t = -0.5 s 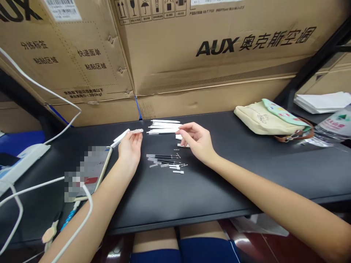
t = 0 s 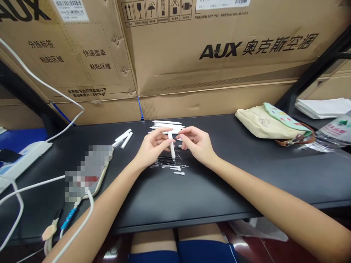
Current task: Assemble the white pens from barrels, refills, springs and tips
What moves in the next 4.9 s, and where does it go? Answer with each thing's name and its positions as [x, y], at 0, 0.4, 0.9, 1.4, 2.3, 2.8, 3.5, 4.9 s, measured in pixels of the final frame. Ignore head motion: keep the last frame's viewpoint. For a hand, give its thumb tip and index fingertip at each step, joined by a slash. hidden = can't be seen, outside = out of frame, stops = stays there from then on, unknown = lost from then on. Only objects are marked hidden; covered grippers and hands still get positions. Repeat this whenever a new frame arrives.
white pen barrel: [172, 145] [167, 144] [166, 143] [166, 143] [165, 153] [165, 153] [169, 156] [169, 154]
black ink refill: hidden hidden hidden hidden [186, 131] [188, 130] [180, 137] [176, 136]
left hand: [175, 141]/[174, 132] [168, 135]/[166, 127] [165, 133]/[163, 125] [166, 133]/[163, 125] [178, 142]/[180, 140] [178, 142]/[181, 140] [181, 146]/[180, 146] [179, 142]/[175, 141]
right hand: [179, 137]/[179, 136] [170, 164]/[166, 143] [174, 152]/[173, 154] [174, 152]/[173, 153] [196, 118]/[199, 119] [197, 118]/[200, 118] [183, 130]/[185, 129] [177, 139]/[180, 141]

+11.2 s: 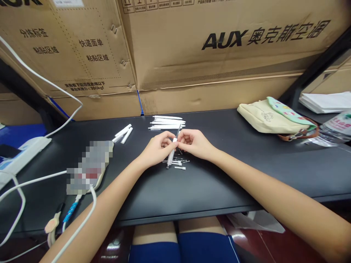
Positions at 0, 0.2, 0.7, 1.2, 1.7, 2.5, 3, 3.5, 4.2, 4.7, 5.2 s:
white pen barrel: [172, 153] [172, 153] [172, 154] [171, 151] [170, 151] [157, 137] [159, 138] [160, 139] [165, 142] [169, 145] [174, 153]
black ink refill: [178, 133] [178, 133] [178, 134] [177, 129] [179, 131] [153, 119] [156, 118] [158, 118] [167, 121] [171, 124] [184, 132]
small metal spring: hidden hidden hidden hidden hidden hidden hidden hidden [193, 158] [191, 149] [187, 124]
left hand: [180, 144]/[176, 142] [180, 144]/[177, 142] [179, 145]/[176, 143] [179, 140]/[175, 139] [180, 139]/[177, 138] [158, 124]/[157, 126] [161, 124]/[160, 127] [163, 126]/[162, 128] [170, 130]/[172, 127] [173, 133]/[172, 125] [183, 141]/[185, 135]
right hand: [175, 146]/[179, 145] [175, 146]/[179, 146] [176, 147]/[179, 147] [176, 142]/[180, 142] [179, 135]/[175, 127] [182, 153]/[182, 154] [195, 154]/[192, 156] [189, 152]/[188, 156] [190, 150]/[189, 148] [196, 154]/[192, 153] [189, 118]/[190, 119]

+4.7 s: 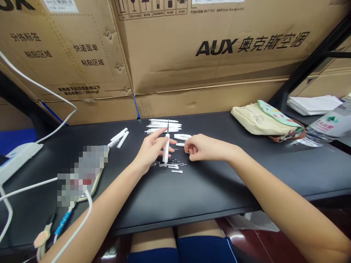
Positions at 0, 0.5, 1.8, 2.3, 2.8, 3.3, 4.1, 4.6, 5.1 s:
white pen barrel: [166, 149] [171, 157] [165, 147] [166, 150] [167, 153] stops
black ink refill: [168, 128] [180, 136] [170, 125] [176, 130] [179, 133] [180, 135] [180, 137] [180, 136] [180, 139]
white tapered pen tip: [182, 145] [182, 145] [184, 144] [193, 117] [193, 120] [194, 121] [194, 122] [194, 123] [193, 127]
small metal spring: [188, 153] [183, 129] hidden hidden hidden hidden hidden hidden hidden
left hand: [170, 138]/[168, 129] [180, 145]/[182, 139] [171, 137]/[172, 132] [175, 140]/[175, 137] [179, 142]/[178, 140] [179, 143]/[179, 141] stops
right hand: [192, 157]/[188, 157] [185, 122]/[186, 123] [185, 146]/[186, 145] [188, 120]/[190, 119] [192, 119]/[193, 115] [190, 122]/[190, 117] [193, 121]/[193, 116] [195, 123]/[195, 119] [191, 128]/[191, 126]

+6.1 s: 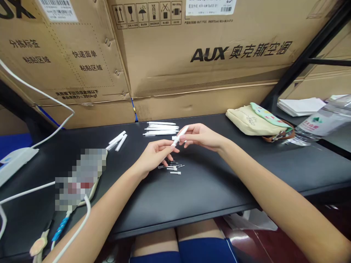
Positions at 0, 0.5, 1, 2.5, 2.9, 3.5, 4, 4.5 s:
left hand: [179, 146]/[179, 146] [179, 148]/[180, 148] [177, 143]/[178, 144] [181, 150]/[182, 156] [178, 145]/[178, 155] [178, 144]/[180, 147] [177, 142]/[179, 144] [178, 143]/[178, 142]
right hand: [180, 139]/[178, 138] [176, 140]/[182, 145] [179, 130]/[177, 134] [175, 141]/[175, 142] [176, 136]/[173, 136] [176, 134]/[183, 141] [178, 129]/[174, 133] [175, 134]/[180, 140]

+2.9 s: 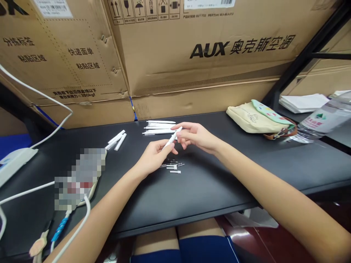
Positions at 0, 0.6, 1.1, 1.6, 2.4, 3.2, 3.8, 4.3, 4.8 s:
white pen barrel: [166, 146] [168, 148] [166, 147] [166, 147] [157, 137] [155, 138] [153, 137] [149, 131] [150, 126]
white tapered pen tip: [177, 132] [179, 135] [176, 132] [176, 135] [179, 131] [171, 146] [170, 144] [168, 134] [166, 124]
left hand: [177, 144]/[178, 154] [178, 143]/[179, 146] [177, 141]/[178, 143] [177, 141]/[178, 141] [153, 131]/[149, 129] [145, 130]/[143, 130] [144, 130]/[140, 131] [135, 126]/[129, 127] [118, 124]/[119, 122]
right hand: [175, 135]/[172, 134] [175, 132]/[183, 139] [177, 128]/[174, 131] [174, 133]/[180, 138] [176, 132]/[177, 133] [168, 149]/[167, 148] [168, 149]/[166, 147] [167, 138]/[167, 136] [168, 126]/[167, 126]

